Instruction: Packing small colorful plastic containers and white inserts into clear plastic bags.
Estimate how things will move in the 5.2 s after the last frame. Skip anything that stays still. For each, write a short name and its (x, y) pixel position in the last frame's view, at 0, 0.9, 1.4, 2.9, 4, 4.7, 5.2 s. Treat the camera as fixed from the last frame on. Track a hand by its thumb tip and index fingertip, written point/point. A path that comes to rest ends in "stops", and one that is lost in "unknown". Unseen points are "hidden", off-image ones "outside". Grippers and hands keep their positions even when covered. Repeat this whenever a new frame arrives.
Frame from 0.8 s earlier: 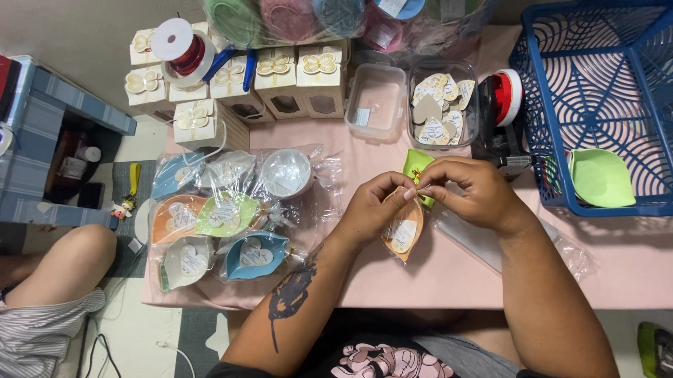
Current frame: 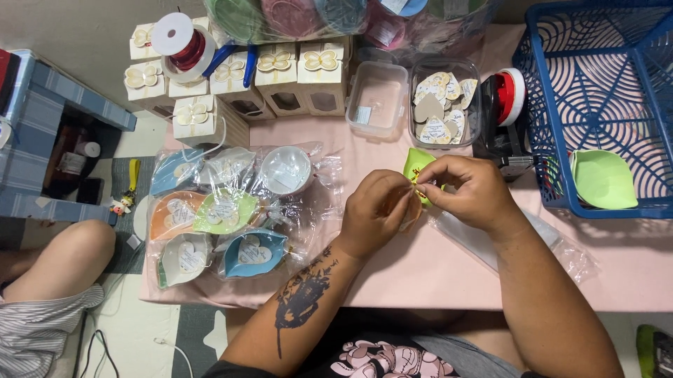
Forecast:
left hand: (408, 193)/(410, 185) (410, 189)/(411, 184) (409, 193)/(409, 190) (408, 183)/(407, 177) stops
right hand: (420, 186)/(417, 178) (418, 183)/(419, 173) (409, 185)/(409, 182) (419, 176)/(417, 160) (413, 176)/(414, 175) (413, 177)/(406, 172) (413, 177)/(410, 175)

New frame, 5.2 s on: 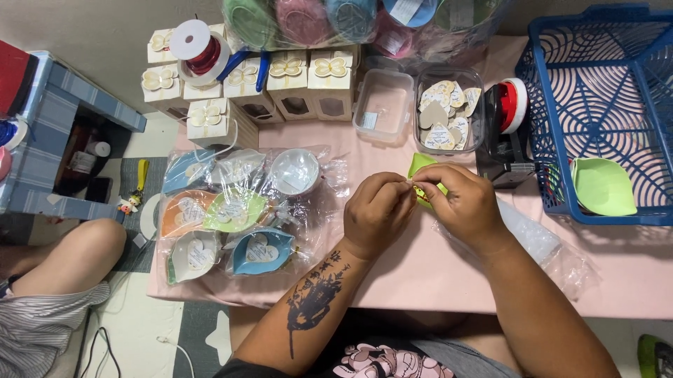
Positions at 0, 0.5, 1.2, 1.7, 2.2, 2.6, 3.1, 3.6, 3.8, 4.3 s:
orange leaf-shaped dish with white heart insert in a clear bag: (408, 202) (412, 224) (412, 218) (422, 214) (424, 232) (426, 237) (417, 161) (456, 145) (573, 123) (658, 132)
left hand: (408, 184)/(407, 190) (414, 191)/(413, 185) (411, 186)/(412, 180) (411, 185)/(411, 185) (418, 201)/(413, 200) (417, 193)/(414, 205) (382, 194)/(376, 168) (445, 262)/(452, 249) (442, 259)/(446, 247) (453, 261)/(452, 243)
right hand: (418, 180)/(414, 178) (420, 181)/(417, 183) (419, 177)/(418, 174) (421, 173)/(418, 167) (416, 184)/(414, 185) (421, 181)/(419, 182) (473, 144)/(470, 138) (524, 134)/(527, 132) (668, 119)/outside outside

